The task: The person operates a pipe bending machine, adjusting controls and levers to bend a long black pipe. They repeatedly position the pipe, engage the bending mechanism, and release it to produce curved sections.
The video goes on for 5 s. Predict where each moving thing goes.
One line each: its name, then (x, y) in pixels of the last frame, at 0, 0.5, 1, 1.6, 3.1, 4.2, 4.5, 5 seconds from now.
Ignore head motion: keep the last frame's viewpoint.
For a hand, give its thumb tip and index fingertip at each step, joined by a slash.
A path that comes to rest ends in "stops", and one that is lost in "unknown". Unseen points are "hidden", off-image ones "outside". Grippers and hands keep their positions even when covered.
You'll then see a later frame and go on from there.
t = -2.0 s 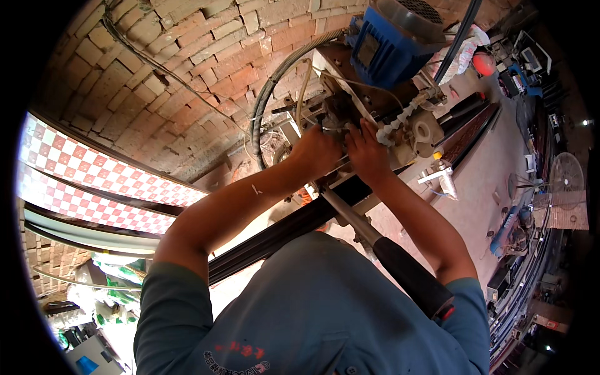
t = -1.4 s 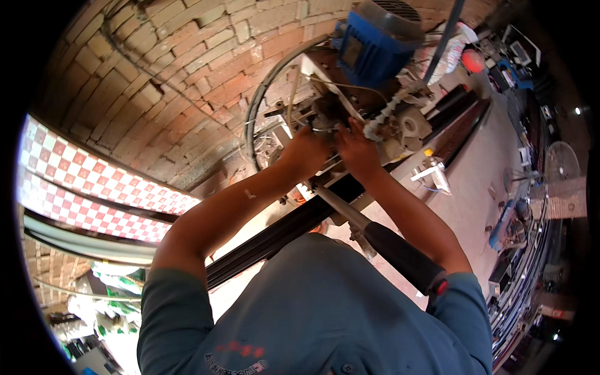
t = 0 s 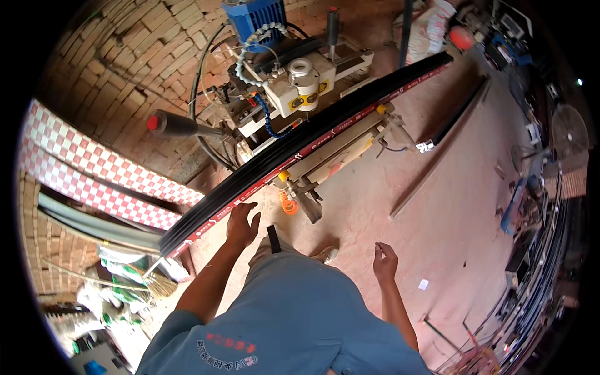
long black profile bar: (302, 139) (302, 139) (302, 139) (302, 139) (302, 139) (302, 139) (314, 136) (315, 143)
blue segmented coolant hose: (268, 122) (268, 122) (259, 133) (257, 119) (263, 120) (263, 127) stops
left hand: (258, 215)/(255, 205) (279, 167)/(267, 158) (266, 132)/(272, 138) (252, 119)/(264, 132) (253, 125)/(267, 141) (241, 127)/(257, 129) (269, 168)/(245, 158) (267, 183)/(248, 158)
right hand: (378, 246)/(378, 242) (388, 201)/(387, 198) (403, 176)/(401, 175) (406, 154)/(404, 153) (393, 165)/(392, 163) (390, 159)/(389, 157) (376, 127)/(372, 113) (355, 120)/(341, 90)

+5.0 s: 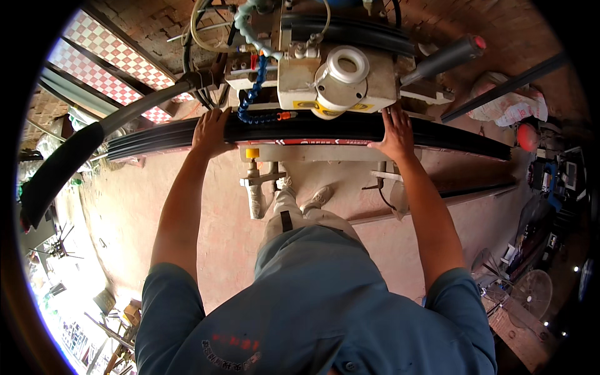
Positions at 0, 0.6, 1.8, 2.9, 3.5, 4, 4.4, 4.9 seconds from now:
long black profile bar: (314, 129) (316, 125) (305, 117) (310, 118) (289, 122) (317, 126) (314, 123) (305, 118)
left hand: (233, 145)/(229, 106) (240, 140)/(229, 101) (260, 137)/(246, 98) stops
right hand: (372, 142)/(384, 103) (369, 138)/(385, 102) (468, 1)/(465, 19) (471, 6)/(470, 32) (472, 10)/(470, 37) (472, 6)/(470, 32) (468, 3)/(467, 32) (469, 4)/(462, 19)

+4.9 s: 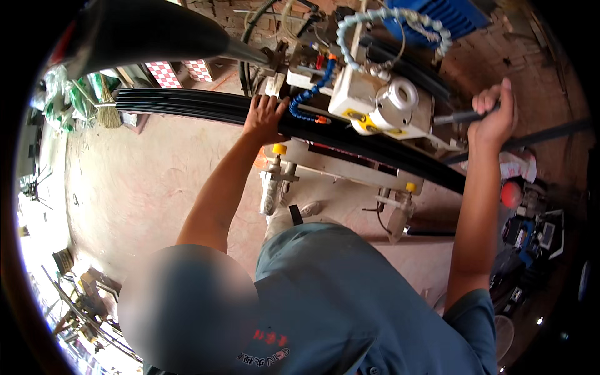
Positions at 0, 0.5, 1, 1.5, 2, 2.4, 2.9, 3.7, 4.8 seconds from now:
long black profile bar: (323, 131) (327, 133) (331, 134) (332, 135) (338, 136) (353, 139) (352, 141) stops
short black machine handle with red button: (478, 113) (477, 110) (479, 113) (477, 114) (486, 124) (495, 137) (499, 144) (502, 147) (502, 148)
right hand: (506, 83)/(497, 92) (499, 79)/(492, 74) (505, 78)/(498, 84) (503, 74)/(495, 87) (512, 91)/(504, 100) (522, 109)/(514, 116) (522, 122)/(516, 119) (528, 123)/(518, 127) (528, 123)/(518, 128)

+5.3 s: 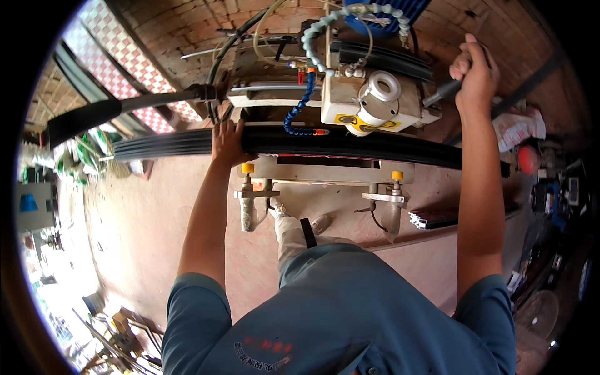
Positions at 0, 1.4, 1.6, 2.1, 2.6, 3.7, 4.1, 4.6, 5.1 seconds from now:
long black profile bar: (309, 142) (305, 143) (306, 142) (306, 141) (306, 142) (297, 143) (294, 143) (300, 143) (286, 142)
short black machine handle with red button: (457, 84) (400, 54) (399, 54) (391, 55) stops
right hand: (469, 38)/(463, 46) (400, 4)/(395, 4) (401, 3)/(395, 5) outside/(393, 11) outside/(393, 12) (338, 158)/(348, 119) (339, 158)/(348, 119) (340, 156)/(349, 119) (336, 156)/(345, 125)

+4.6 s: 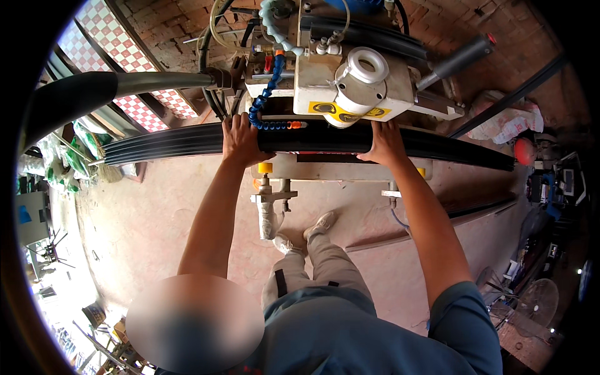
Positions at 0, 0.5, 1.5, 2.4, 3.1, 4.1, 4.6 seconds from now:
long black profile bar: (317, 138) (302, 137) (290, 130) (298, 132) (312, 135) stops
left hand: (272, 152)/(257, 112) (268, 154)/(253, 113) (252, 156)/(250, 146) (254, 239)/(253, 235) (211, 218)/(210, 207) (249, 106)/(250, 98) (277, 68)/(252, 48)
right hand: (362, 153)/(372, 114) (357, 152)/(368, 120) (367, 149)/(377, 116) (361, 152)/(373, 116) (430, 101)/(432, 90) (475, 16)/(462, 29) (474, 21)/(462, 32)

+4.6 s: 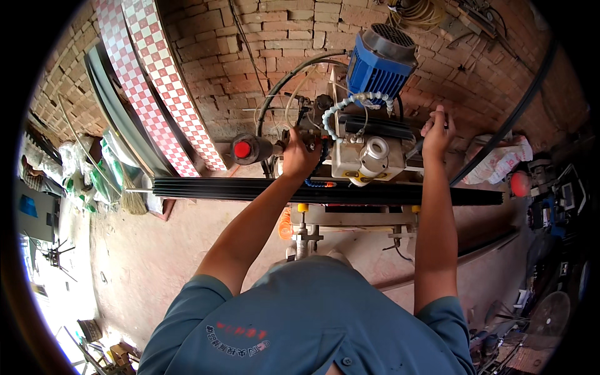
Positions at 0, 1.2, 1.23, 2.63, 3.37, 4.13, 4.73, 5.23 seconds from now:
left hand: (319, 145)/(302, 128) (313, 141)/(304, 131) (313, 141)/(304, 131) (314, 138)/(303, 128) (313, 138)/(305, 128) (310, 182)/(307, 179) (309, 182)/(307, 179) (316, 175)/(312, 173)

